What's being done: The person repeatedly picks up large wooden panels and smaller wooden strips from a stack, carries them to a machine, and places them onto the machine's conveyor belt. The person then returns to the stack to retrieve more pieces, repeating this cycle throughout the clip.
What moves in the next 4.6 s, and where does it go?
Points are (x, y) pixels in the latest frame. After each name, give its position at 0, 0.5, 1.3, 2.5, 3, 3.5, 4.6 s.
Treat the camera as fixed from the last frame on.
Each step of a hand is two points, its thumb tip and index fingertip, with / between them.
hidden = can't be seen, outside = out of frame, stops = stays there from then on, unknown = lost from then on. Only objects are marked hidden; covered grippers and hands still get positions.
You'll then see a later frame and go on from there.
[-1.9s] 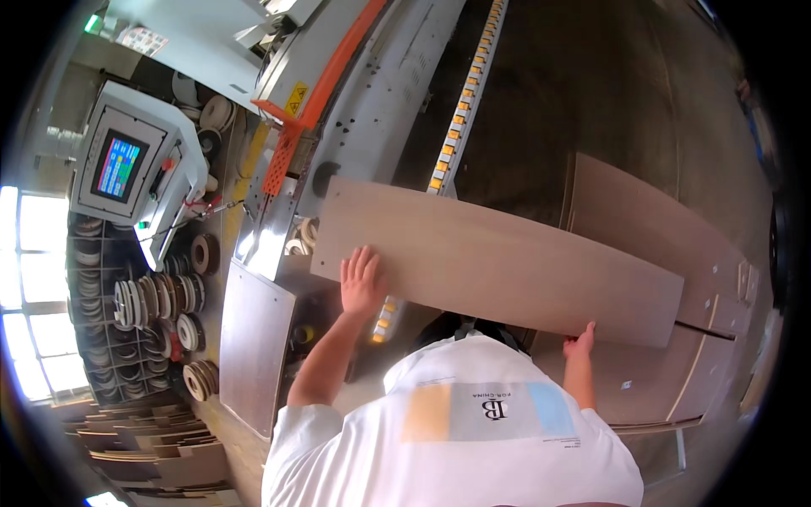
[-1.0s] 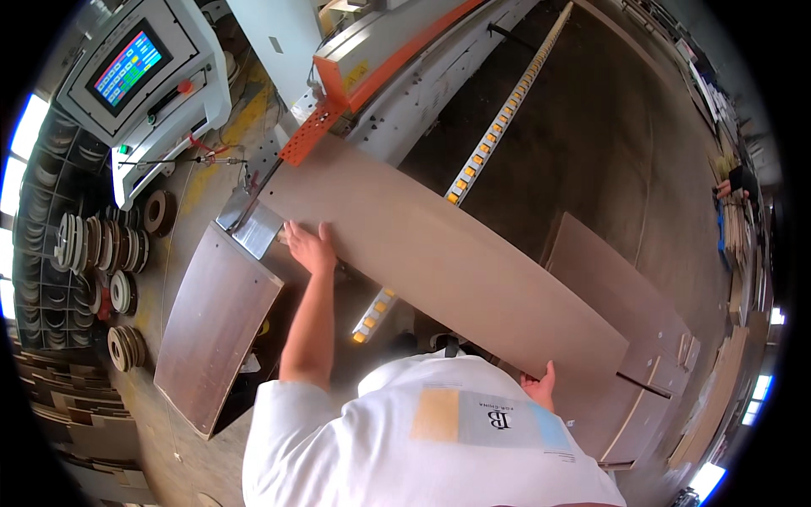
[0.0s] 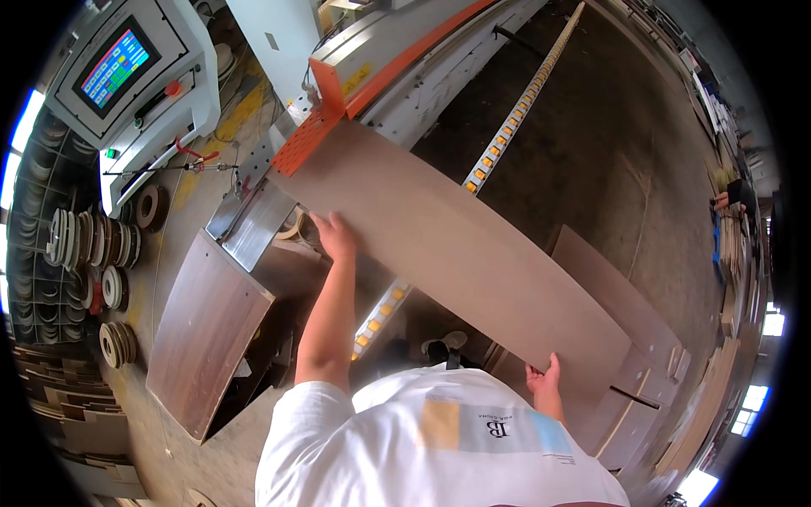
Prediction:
long narrow wooden panel: (456, 250) (587, 67) stops
left hand: (332, 211)/(310, 211) (370, 191)/(360, 180) (414, 267)/(419, 237) (387, 395)/(386, 392) (384, 430)/(382, 424) (455, 482)/(456, 478) (500, 472)/(499, 470)
right hand: (555, 351)/(542, 353) (561, 332)/(553, 329) (438, 424)/(439, 423) (394, 479)/(387, 477) (375, 490)/(376, 488) outside (566, 472)/(559, 471)

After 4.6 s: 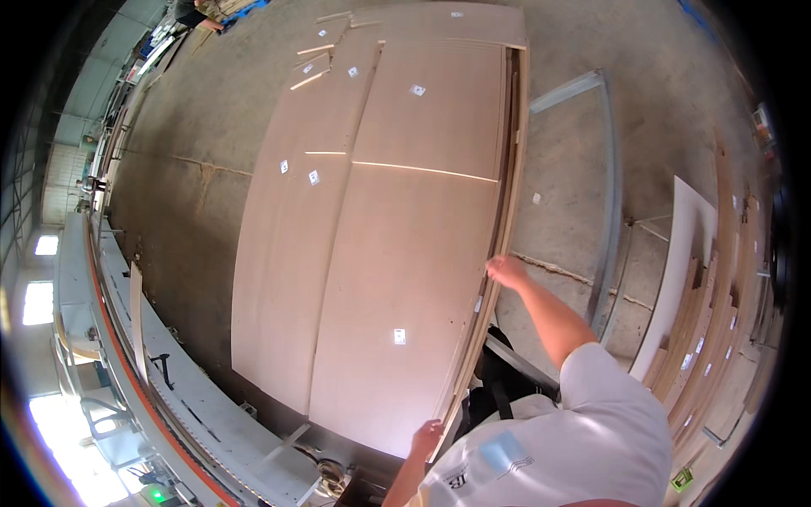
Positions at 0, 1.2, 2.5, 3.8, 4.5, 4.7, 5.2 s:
square wooden panel: (431, 108) (430, 134) (313, 462) outside outside outside outside
left hand: (440, 428)/(443, 422) (451, 413)/(456, 409) (402, 459)/(405, 450) (417, 497)/(415, 490) outside outside outside
right hand: (487, 263)/(490, 271) (493, 228)/(496, 226) (451, 457)/(452, 449) (478, 425)/(484, 418) (358, 484)/(371, 480) (348, 499)/(358, 492) outside

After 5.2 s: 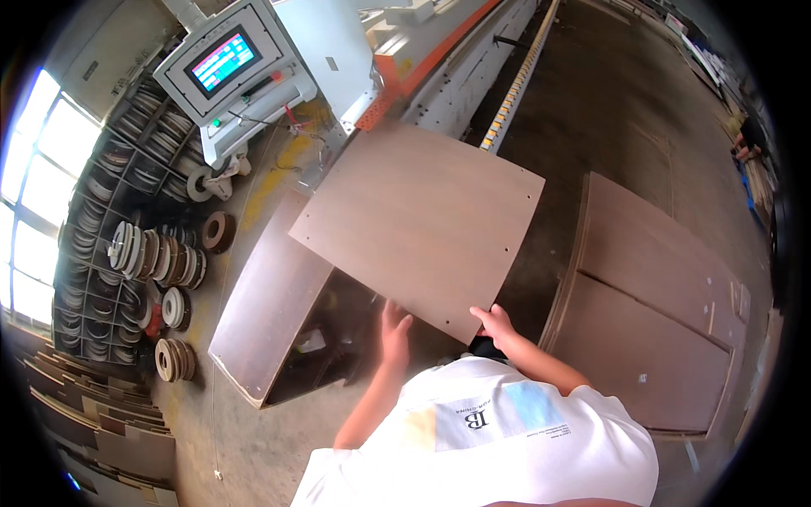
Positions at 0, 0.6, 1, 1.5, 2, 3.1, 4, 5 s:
square wooden panel: (418, 222) (433, 187) (444, 160) (561, 13) stops
large wide wooden panel: (644, 357) (644, 357) (644, 357) (644, 357) (644, 357) (644, 357) (617, 364) (628, 396)
left hand: (407, 318)/(393, 300) (415, 271)/(404, 259) (434, 230)/(428, 221) (457, 244)/(460, 241) (458, 254)/(460, 253) (466, 311)/(464, 309) (565, 284)/(575, 275) (527, 327)/(552, 319)
right hand: (472, 308)/(478, 312) (485, 270)/(489, 271) (509, 230)/(510, 231) (515, 344)/(515, 348) (455, 414)/(456, 416) (505, 400)/(498, 401) (525, 395)/(516, 403) (531, 443)/(515, 456)

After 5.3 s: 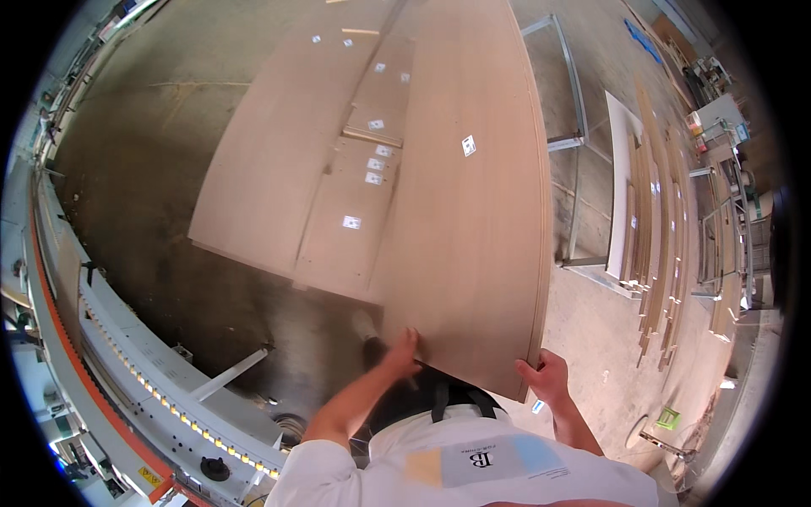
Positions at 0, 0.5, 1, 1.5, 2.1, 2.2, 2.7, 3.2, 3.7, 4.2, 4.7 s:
large wide wooden panel: (469, 177) (436, 156) (381, 151) (413, 167) (399, 174) (379, 182) (308, 284) (281, 382) (270, 425) (279, 370) (272, 348)
left hand: (419, 370)/(413, 330) (410, 386)/(396, 358) (341, 370)/(331, 353) (370, 377)/(362, 360) (350, 382)/(358, 371) (371, 382)/(377, 377) (331, 427)/(335, 426) (300, 496)/(305, 498) outside (333, 495)/(311, 499) (337, 488)/(316, 493)
right hand: (518, 365)/(532, 372) (406, 386)/(434, 375) (397, 336)/(404, 314) (500, 309)/(507, 313) (509, 304)/(495, 311) (486, 311)/(471, 321) (402, 388)/(390, 397) (367, 403)/(363, 400) (366, 417)/(366, 418) (383, 291)/(388, 294) (384, 226)/(384, 238)

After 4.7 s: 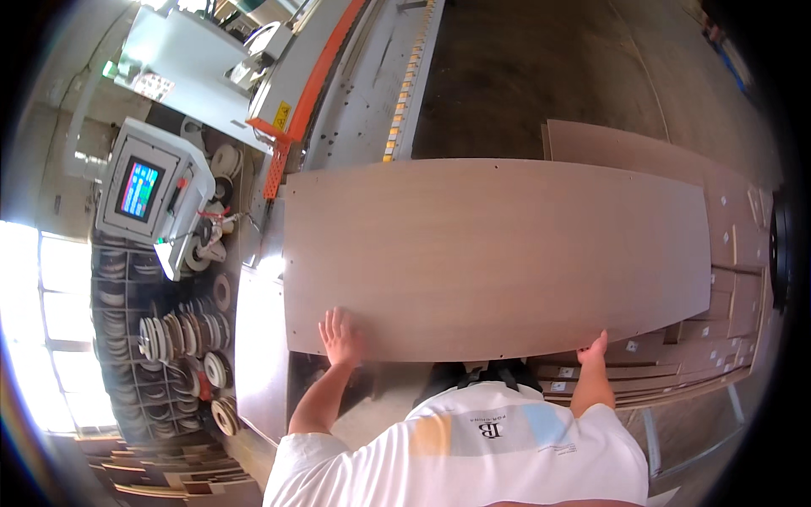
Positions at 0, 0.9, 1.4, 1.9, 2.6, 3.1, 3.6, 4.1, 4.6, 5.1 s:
large wide wooden panel: (501, 253) (445, 258) (406, 255) (412, 223) (462, 164) outside stops
left hand: (358, 332)/(347, 312) (315, 304)/(305, 287) (295, 289)/(286, 273) (302, 252)/(294, 237) (320, 201)/(316, 191) (411, 380)/(425, 371) (394, 409)/(399, 405) (411, 417)/(416, 412) (417, 408)/(421, 403) (417, 408)/(422, 403)
right hand: (605, 328)/(593, 328) (588, 373)/(574, 364) (573, 366)/(559, 360) (580, 328)/(567, 326) (464, 345)/(467, 339) (461, 432)/(461, 433) (467, 498)/(466, 492) outside/(458, 502) (460, 498)/(465, 493) (464, 505)/(463, 498)

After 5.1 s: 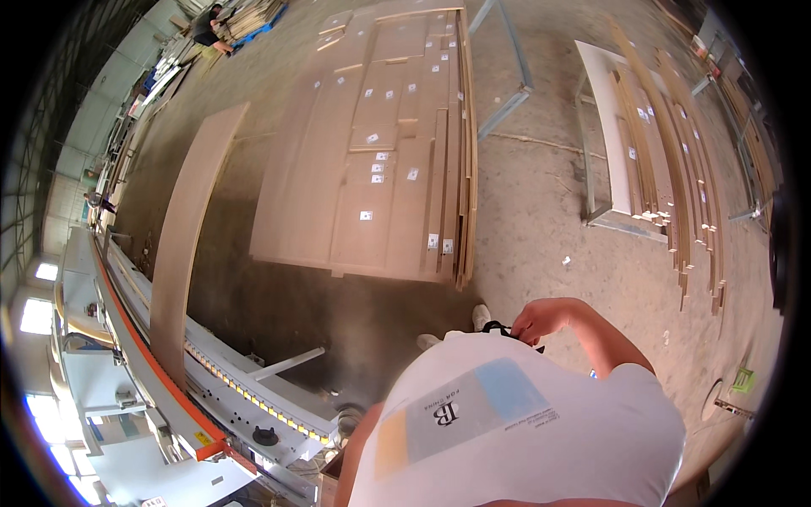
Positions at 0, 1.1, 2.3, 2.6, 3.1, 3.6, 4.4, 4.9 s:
left hand: (401, 397)/(404, 392) (408, 397)/(410, 390) (419, 336)/(419, 332) (423, 307)/(423, 307) (438, 252)/(427, 238) (439, 253)/(428, 237) (434, 203)/(431, 197) (439, 138)/(419, 128)
right hand: (519, 342)/(515, 343) (510, 347)/(497, 345) (513, 328)/(508, 326) (482, 293)/(486, 294) (446, 262)/(462, 257) (446, 267)/(461, 260) (453, 260)/(454, 269) (448, 271)/(452, 279)

